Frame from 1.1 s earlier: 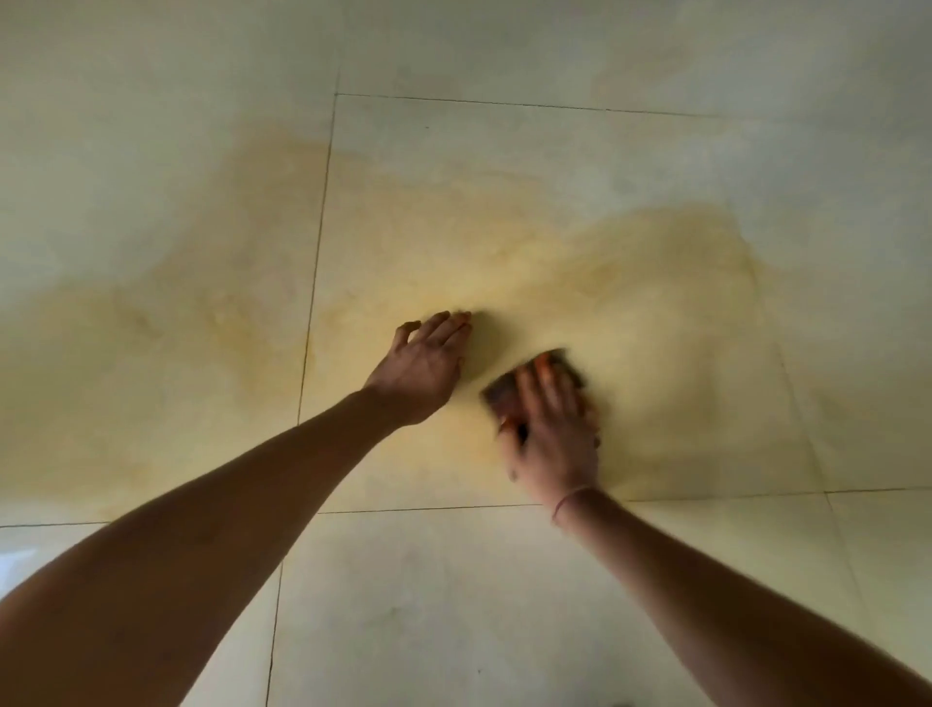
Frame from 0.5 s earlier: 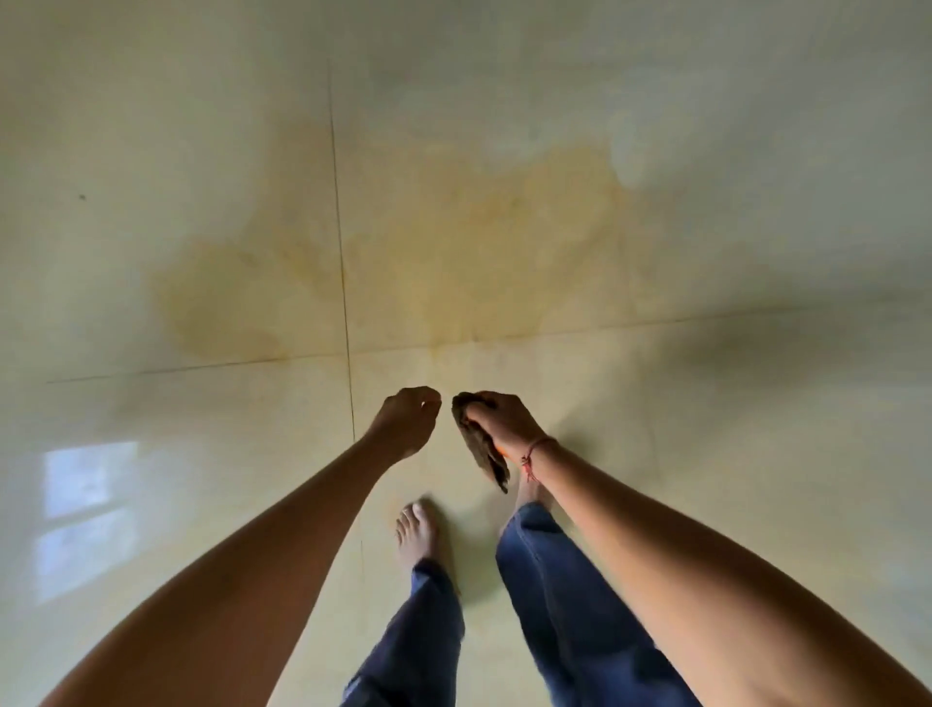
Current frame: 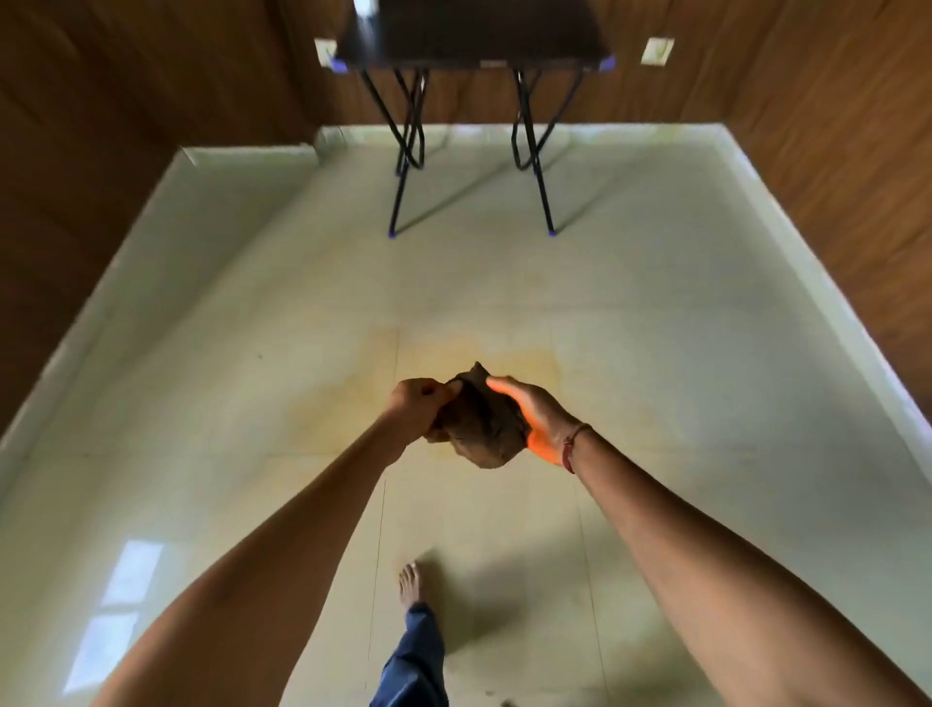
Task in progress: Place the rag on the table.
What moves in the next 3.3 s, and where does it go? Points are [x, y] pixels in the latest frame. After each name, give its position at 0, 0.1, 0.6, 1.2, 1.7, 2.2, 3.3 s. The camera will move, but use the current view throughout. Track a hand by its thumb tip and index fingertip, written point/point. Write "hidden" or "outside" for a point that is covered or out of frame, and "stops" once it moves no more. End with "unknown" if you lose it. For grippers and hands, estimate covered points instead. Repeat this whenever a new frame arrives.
dark brown rag: [482, 420] [489, 410] [423, 226] [551, 116] outside outside [567, 39]
left hand: [459, 382]/[453, 405] [461, 362]/[456, 391] [388, 187]/[394, 192] [548, 92]/[539, 88] outside outside [553, 47]/[562, 42]
right hand: [483, 387]/[472, 397] [490, 398]/[484, 389] [437, 164]/[426, 187] [587, 80]/[575, 84] outside outside [576, 47]/[572, 48]

